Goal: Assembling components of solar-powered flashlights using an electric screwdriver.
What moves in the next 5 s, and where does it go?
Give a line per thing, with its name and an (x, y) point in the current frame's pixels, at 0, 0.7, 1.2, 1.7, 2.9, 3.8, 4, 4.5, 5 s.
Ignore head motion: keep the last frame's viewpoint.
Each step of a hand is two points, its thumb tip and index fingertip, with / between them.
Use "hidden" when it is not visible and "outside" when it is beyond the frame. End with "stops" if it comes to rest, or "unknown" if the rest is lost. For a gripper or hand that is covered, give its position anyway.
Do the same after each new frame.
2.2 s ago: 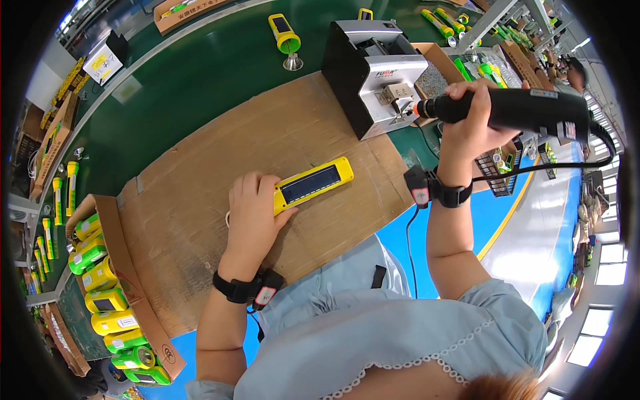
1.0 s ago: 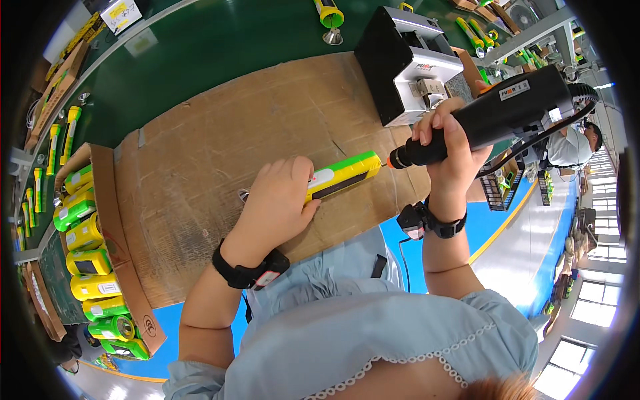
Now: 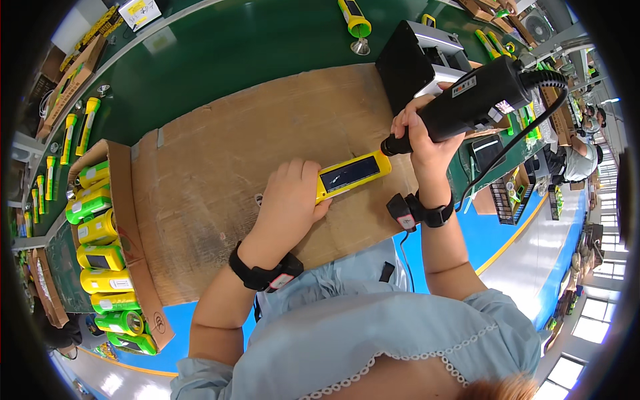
black electric screwdriver: (460, 108) (541, 135) (518, 86) (467, 185) (540, 146) (505, 159) (463, 159) (417, 101) (382, 81)
yellow and green solar flashlight: (338, 179) (336, 180) (336, 177) (327, 179) (336, 181) (340, 178) (330, 181) (329, 180) (325, 176)
left hand: (325, 198)/(319, 172) (321, 198)/(317, 173) (322, 196)/(315, 166) (325, 195)/(313, 167) (316, 198)/(313, 171) (321, 197)/(320, 165) (317, 197)/(314, 166) (321, 194)/(316, 161) (315, 193)/(314, 157)
right hand: (409, 113)/(437, 80) (510, 108)/(534, 106) (489, 83)/(510, 74) (389, 179)/(407, 159) (509, 126)/(541, 111) (466, 147)/(504, 106) (386, 156)/(442, 103) (341, 131)/(372, 77) (324, 127)/(349, 75)

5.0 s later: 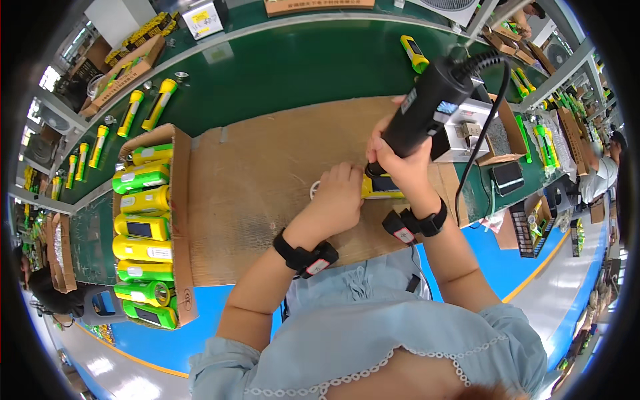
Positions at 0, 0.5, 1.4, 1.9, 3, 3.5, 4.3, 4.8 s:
black electric screwdriver: (422, 110) (482, 162) (437, 144) (468, 158) (543, 126) (528, 113) (504, 183) (485, 163)
yellow and green solar flashlight: (372, 187) (338, 125) (384, 75) stops
yellow and green solar flashlight: (160, 104) (160, 104) (158, 96) (168, 55) (373, 185) (378, 197) (375, 189) (374, 189)
yellow and green solar flashlight: (130, 113) (130, 113) (141, 108) (157, 71) (261, 154) stops
left hand: (361, 202)/(364, 171) (340, 152)/(321, 130) (157, 123)/(142, 119) (183, 79)/(164, 78) (341, 223)/(355, 190) (392, 228)/(395, 198) (387, 201)/(390, 176) (389, 205)/(392, 173)
right hand: (379, 141)/(399, 105) (453, 156)/(468, 139) (436, 137)/(439, 129) (448, 146)/(452, 147) (522, 114)/(540, 120) (506, 109)/(525, 109) (466, 178)/(498, 145) (436, 171)/(460, 141)

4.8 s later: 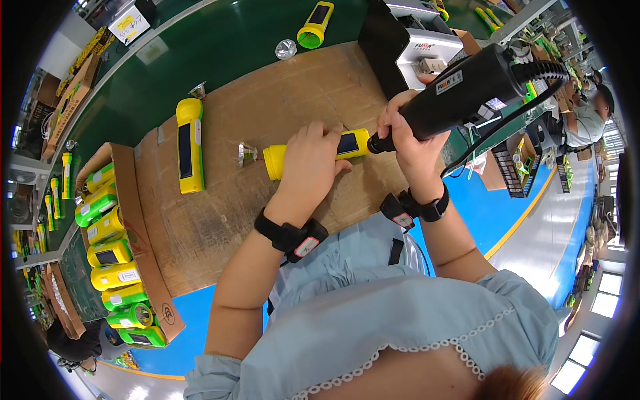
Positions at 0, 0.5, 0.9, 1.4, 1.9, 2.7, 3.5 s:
black electric screwdriver: (452, 98) (528, 98) (507, 43) (495, 105) (435, 72) (527, 74) (498, 115)
yellow and green solar flashlight: (317, 152) (317, 152) (319, 162) (321, 165) (323, 157) (322, 158) (353, 147)
left hand: (345, 166)/(341, 128) (344, 163)/(340, 132) (353, 170)/(351, 144) (358, 176)/(359, 147) (362, 167)/(357, 140) (356, 166)/(354, 140) (353, 162)/(347, 133)
right hand: (388, 117)/(413, 75) (490, 79)/(527, 61) (478, 37)/(495, 32) (438, 110)/(474, 63) (384, 102)/(405, 60) (484, 56)/(515, 56) (439, 111)/(470, 73)

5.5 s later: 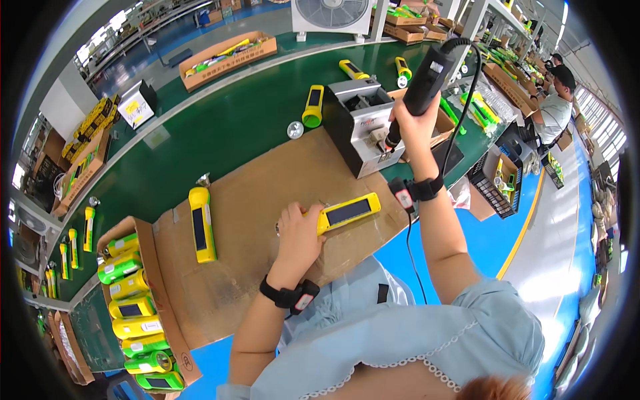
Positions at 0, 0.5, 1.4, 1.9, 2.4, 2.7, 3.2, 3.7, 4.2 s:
black electric screwdriver: (420, 92) (375, 141) (370, 149) (375, 151) (373, 153) (367, 146) (333, 139) (394, 142) (372, 136)
yellow and green solar flashlight: (338, 217) (327, 217) (327, 218) (325, 218) (325, 219) (324, 216) (339, 210) (273, 198) (292, 97)
left hand: (321, 237)/(319, 208) (318, 235)/(318, 204) (320, 234)/(317, 205) (320, 234)/(316, 205) (321, 234)/(317, 208) (320, 230)/(317, 205) (324, 232)/(316, 206) (290, 222)/(268, 216) (277, 136)/(253, 124)
right hand: (396, 102)/(418, 88) (333, 171)/(353, 123) (332, 173)/(338, 151) (332, 176)/(351, 132) (334, 178)/(351, 135) (329, 173)/(345, 135) (308, 179)/(316, 145) (355, 154)/(367, 128) (340, 150)/(364, 128)

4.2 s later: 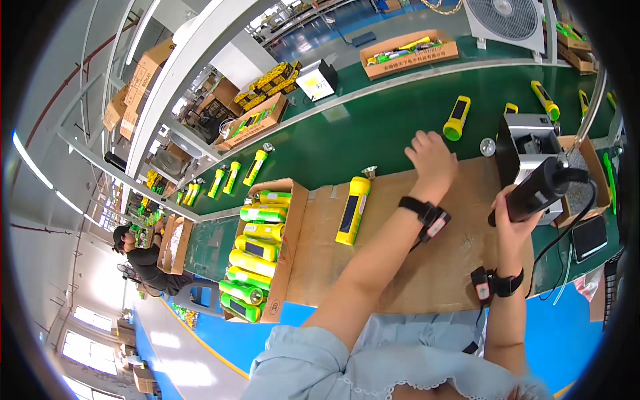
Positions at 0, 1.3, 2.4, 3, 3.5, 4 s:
black electric screwdriver: (530, 193) (583, 180) (541, 240) (599, 211) (581, 184) (559, 210)
yellow and green solar flashlight: (353, 210) (454, 258) (450, 253) (458, 260) stops
left hand: (448, 155)/(427, 136) (445, 274)/(448, 249) (443, 269)/(444, 243) (448, 278)/(453, 252) (445, 274)/(451, 252) (445, 273)/(452, 253)
right hand: (497, 197)/(526, 181) (555, 192)/(578, 163) (502, 243)/(536, 205) (571, 188)/(608, 173) (552, 188)/(576, 154) (521, 216)/(549, 185)

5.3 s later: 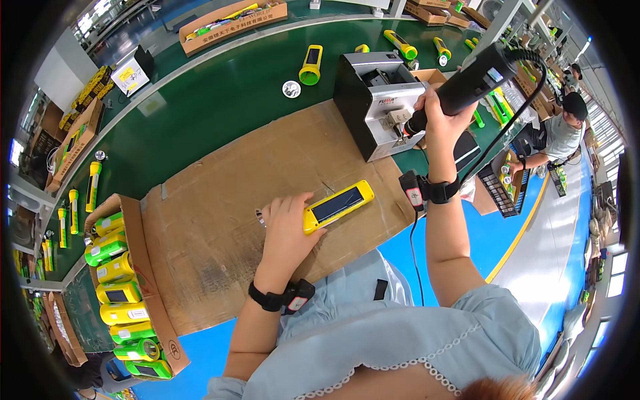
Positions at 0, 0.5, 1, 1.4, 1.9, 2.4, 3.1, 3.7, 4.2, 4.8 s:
black electric screwdriver: (463, 88) (442, 176) (402, 187) (373, 180) (466, 83) (441, 86) (452, 78) (469, 90) (441, 126) (377, 134)
left hand: (320, 231)/(311, 197) (322, 229)/(313, 196) (324, 226)/(315, 195) (323, 224)/(312, 194) (312, 234)/(309, 191) (308, 234)/(302, 209) (313, 226)/(309, 202) (318, 221)/(311, 199) stops
right hand: (430, 86)/(453, 79) (387, 181)/(425, 128) (336, 209)/(366, 155) (312, 213)/(325, 173) (429, 82)/(458, 71) (413, 100)/(432, 75) (418, 83)/(439, 65) (434, 85)/(456, 80) (398, 132)/(424, 88) (327, 166)/(350, 112)

